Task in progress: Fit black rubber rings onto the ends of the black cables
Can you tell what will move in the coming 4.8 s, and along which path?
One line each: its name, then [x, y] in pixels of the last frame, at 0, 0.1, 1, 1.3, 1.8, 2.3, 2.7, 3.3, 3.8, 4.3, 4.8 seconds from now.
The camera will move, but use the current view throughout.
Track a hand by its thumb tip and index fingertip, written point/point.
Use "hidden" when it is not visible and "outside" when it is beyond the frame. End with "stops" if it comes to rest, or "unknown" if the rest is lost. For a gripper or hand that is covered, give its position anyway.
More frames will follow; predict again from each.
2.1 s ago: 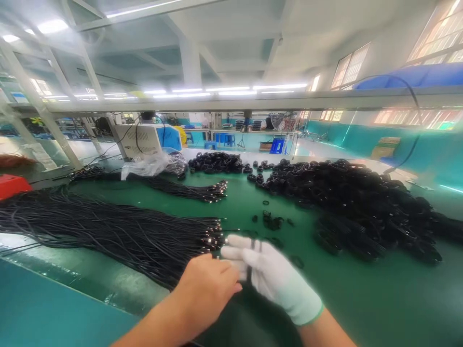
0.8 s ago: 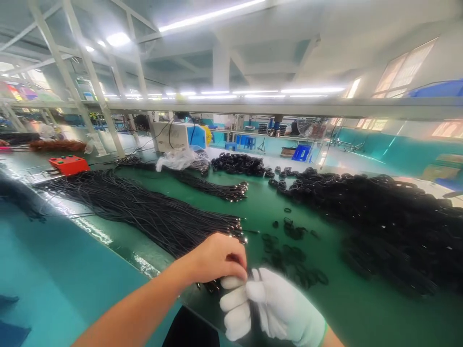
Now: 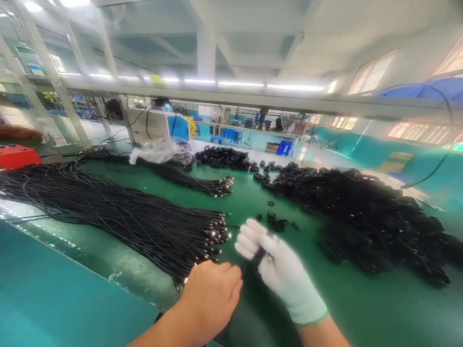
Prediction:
black cable with metal plugs: [257, 258] [249, 268] [233, 304] [237, 300] [234, 284] [233, 302] [235, 308] [240, 315] [237, 290] [239, 271] [240, 264]
left hand: [235, 279]/[231, 293] [235, 276]/[229, 289] [228, 267]/[220, 275] [236, 266]/[231, 264] [224, 282]/[230, 273] [220, 292]/[228, 290] [219, 292]/[235, 293] [234, 302]/[251, 304] [224, 272]/[246, 275] [229, 258]/[243, 258] [232, 256]/[234, 249]
right hand: [262, 234]/[252, 225] [250, 241]/[243, 233] [228, 284]/[215, 288] [241, 285]/[223, 287] [232, 307]/[214, 326] outside outside/[218, 336] [243, 283]/[235, 281] [231, 330]/[226, 260] [232, 294]/[220, 268] [232, 277]/[222, 266]

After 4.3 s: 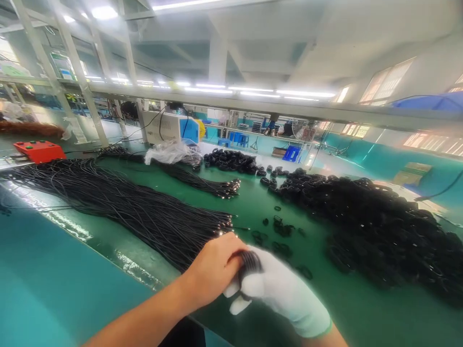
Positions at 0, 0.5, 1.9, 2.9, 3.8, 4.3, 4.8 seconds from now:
black cable with metal plugs: [249, 268] [249, 262] [243, 273] [299, 242] [281, 253] [257, 257] [273, 264]
thin black rubber ring: hidden hidden hidden hidden [260, 264] [255, 273] hidden
left hand: [239, 256]/[253, 257] [241, 255]/[243, 249] [233, 263]/[238, 265] [250, 253]/[250, 254] [247, 267]/[247, 271] [254, 282]/[264, 249] unknown
right hand: [243, 288]/[231, 264] [242, 274]/[232, 264] [234, 286]/[227, 279] [289, 234]/[284, 228] [276, 276]/[264, 255] [244, 274]/[243, 241] [263, 281]/[258, 254]

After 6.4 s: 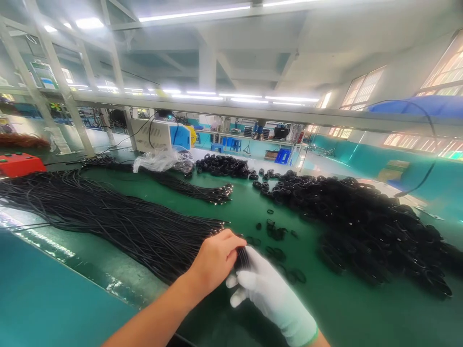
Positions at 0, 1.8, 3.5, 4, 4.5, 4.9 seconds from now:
black cable with metal plugs: hidden hidden [251, 261] [314, 253] [283, 255] [252, 279]
left hand: [230, 249]/[248, 244] [160, 218]/[160, 213] [246, 242]/[245, 251] unknown

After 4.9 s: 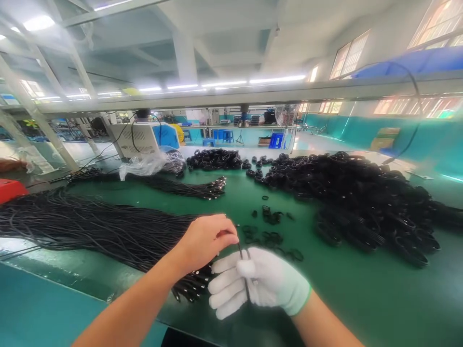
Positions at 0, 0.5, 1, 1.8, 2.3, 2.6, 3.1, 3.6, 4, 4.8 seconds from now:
black cable with metal plugs: [244, 270] [252, 259] [244, 284] [240, 286] [249, 266] [242, 271] [229, 305] [245, 261] [228, 287] [229, 309]
left hand: [237, 234]/[235, 241] [230, 277]/[227, 287] [224, 242]/[226, 250] [233, 276]/[227, 277] [216, 251]/[217, 263] [229, 283]/[227, 290] [218, 267]/[221, 274] [221, 280]/[225, 292] [228, 281]/[218, 279] [221, 274]/[214, 280]
right hand: [243, 267]/[217, 270] [250, 238]/[246, 244] [245, 267]/[218, 262] [234, 265]/[220, 262] [248, 248]/[234, 241] [236, 252]/[230, 245] [221, 291]/[207, 281] [246, 239]/[236, 229] [220, 268]/[216, 261] [221, 287]/[206, 297]

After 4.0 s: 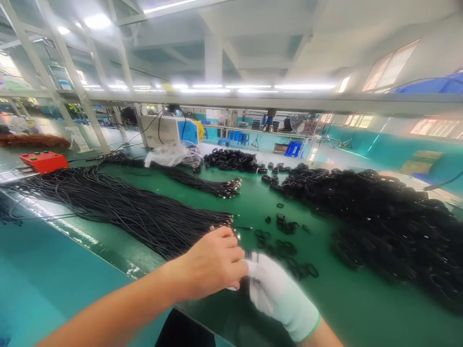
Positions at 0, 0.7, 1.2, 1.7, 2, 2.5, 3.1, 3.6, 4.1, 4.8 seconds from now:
black cable with metal plugs: [245, 283] [245, 304] [243, 285] [246, 281] [250, 290] [247, 310] [245, 290] [250, 266] stops
left hand: [245, 278]/[234, 274] [238, 270]/[231, 274] [232, 263]/[238, 265] [238, 275]/[241, 272] [239, 281]/[246, 278] [240, 294]/[259, 289] [235, 268]/[255, 272] [243, 251]/[252, 247] [244, 251]/[245, 248] [237, 260]/[245, 253]
right hand: [240, 263]/[235, 257] [240, 282]/[223, 289] [241, 278]/[225, 286] [241, 305]/[234, 330] [244, 322]/[238, 344] outside/[221, 333] [260, 294]/[253, 244] [247, 274]/[230, 262] [241, 267]/[233, 262] [242, 275]/[236, 267]

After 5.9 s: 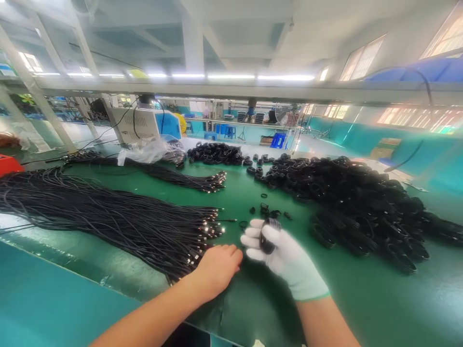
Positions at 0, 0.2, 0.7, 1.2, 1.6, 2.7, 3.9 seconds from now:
black cable with metal plugs: [268, 236] [256, 240] [263, 254] [245, 251] [234, 258] [239, 248] [228, 252]
thin black rubber ring: hidden [233, 248] [239, 259] [223, 258] [235, 279] hidden hidden
left hand: [233, 265]/[236, 267] [234, 246]/[234, 253] [225, 243]/[228, 255] [218, 275]/[229, 252] [231, 288]/[233, 257] [234, 242]/[246, 228] [217, 246]/[231, 242]
right hand: [265, 227]/[257, 225] [245, 236]/[246, 228] [269, 277]/[248, 255] [233, 266]/[229, 240] [219, 270]/[225, 233] [248, 234]/[227, 245] [223, 271]/[219, 242]

